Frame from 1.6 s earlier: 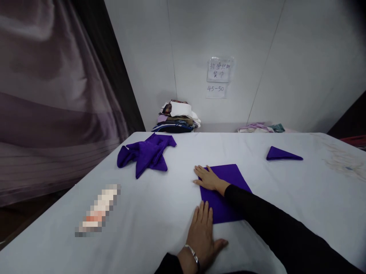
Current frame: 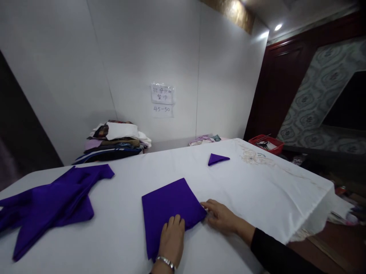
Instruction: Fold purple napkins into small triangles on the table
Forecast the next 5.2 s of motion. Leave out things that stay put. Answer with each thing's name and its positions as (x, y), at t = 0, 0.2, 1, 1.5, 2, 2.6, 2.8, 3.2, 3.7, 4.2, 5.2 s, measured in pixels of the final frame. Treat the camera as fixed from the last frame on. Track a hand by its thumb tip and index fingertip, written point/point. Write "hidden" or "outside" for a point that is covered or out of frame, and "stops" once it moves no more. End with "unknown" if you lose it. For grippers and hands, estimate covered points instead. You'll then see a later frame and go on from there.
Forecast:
purple cloth napkin: (170, 211) (170, 209) (161, 230) (158, 227) (159, 226) (158, 229) (159, 228) (158, 229) (157, 230) (157, 232) (159, 221)
left hand: (174, 233)/(184, 221) (172, 231)/(182, 225) outside/(154, 250) outside/(119, 250) (123, 272)/(119, 253) outside/(116, 260) outside/(116, 261) outside/(115, 262) outside/(116, 264) outside/(115, 265) (161, 245)/(150, 225)
right hand: (209, 221)/(199, 206) (213, 225)/(198, 206) (179, 224)/(174, 227) (159, 206)/(154, 203) (158, 208)/(154, 198) (155, 206)/(152, 200) (156, 206)/(152, 199) (156, 205)/(153, 198) (150, 207)/(148, 203) (143, 221)/(140, 217) (170, 210)/(167, 195)

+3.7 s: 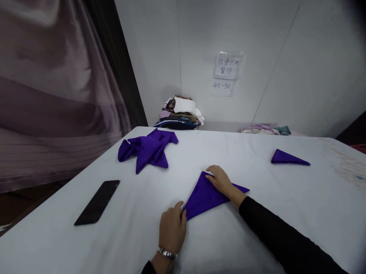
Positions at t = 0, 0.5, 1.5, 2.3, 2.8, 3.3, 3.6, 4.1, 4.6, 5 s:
left hand: (182, 212)/(183, 203) (181, 212)/(182, 203) (215, 211)/(205, 190) (218, 215)/(206, 191) (183, 224)/(180, 219) (174, 227)/(176, 230) (202, 208)/(202, 196) (211, 203)/(204, 185) unknown
right hand: (207, 176)/(205, 172) (200, 184)/(198, 179) (225, 187)/(221, 172) (225, 199)/(220, 182) (225, 200)/(220, 184) (225, 200)/(220, 184) (225, 201)/(219, 183) (213, 209)/(208, 185) (227, 196)/(224, 177) (232, 199)/(227, 182)

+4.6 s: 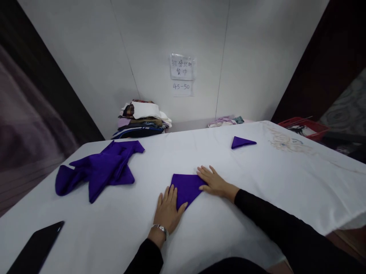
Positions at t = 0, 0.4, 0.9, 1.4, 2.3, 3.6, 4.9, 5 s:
purple cloth napkin: (185, 189) (185, 189) (185, 189) (187, 188) (190, 202) (193, 202) stops
right hand: (198, 192)/(195, 175) (204, 193)/(197, 178) (200, 206)/(193, 190) (188, 216)/(181, 203) (190, 234)/(180, 237) (204, 187)/(201, 173) (201, 178)/(199, 167) (202, 177)/(199, 167)

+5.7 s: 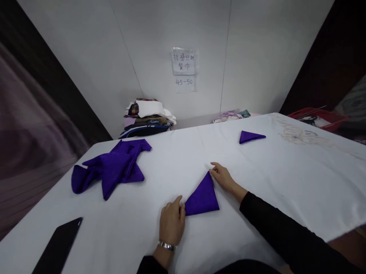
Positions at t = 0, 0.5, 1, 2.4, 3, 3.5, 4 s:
purple cloth napkin: (204, 197) (204, 199) (203, 198) (205, 199) (205, 198) (203, 193) (191, 188)
left hand: (182, 205)/(183, 197) (182, 207)/(181, 200) (181, 213)/(180, 214) (183, 213)/(186, 201) (216, 215)/(206, 191) (206, 205)/(205, 191) (185, 181)/(184, 191)
right hand: (211, 170)/(209, 163) (208, 172)/(205, 166) (208, 173)/(206, 172) (208, 173)/(207, 174) (209, 169)/(209, 171) (217, 184)/(204, 178) (208, 184)/(207, 182)

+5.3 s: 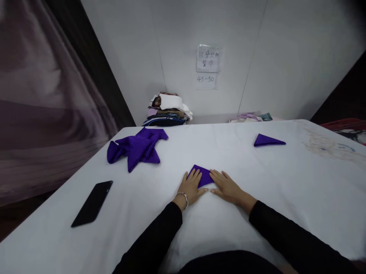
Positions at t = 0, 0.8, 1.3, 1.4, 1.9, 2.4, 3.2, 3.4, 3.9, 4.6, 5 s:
left hand: (207, 189)/(203, 173) (195, 190)/(192, 182) (187, 189)/(188, 188) (183, 191)/(185, 189) (178, 196)/(183, 194) (178, 195)/(182, 194) (188, 189)/(191, 180) (211, 182)/(207, 169) (209, 179)/(202, 166) (202, 180)/(204, 169) (206, 181)/(204, 167)

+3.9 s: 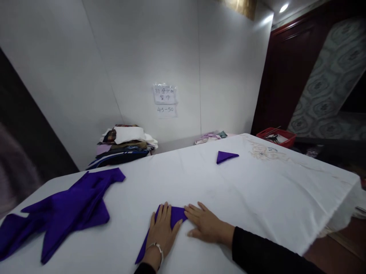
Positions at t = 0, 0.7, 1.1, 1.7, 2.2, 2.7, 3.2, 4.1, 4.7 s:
left hand: (180, 221)/(171, 206) (173, 226)/(174, 208) (177, 226)/(173, 207) (167, 242)/(157, 221) (167, 235)/(160, 218) (176, 231)/(170, 213) (175, 231)/(171, 212) (176, 231)/(169, 213) (162, 251)/(152, 230)

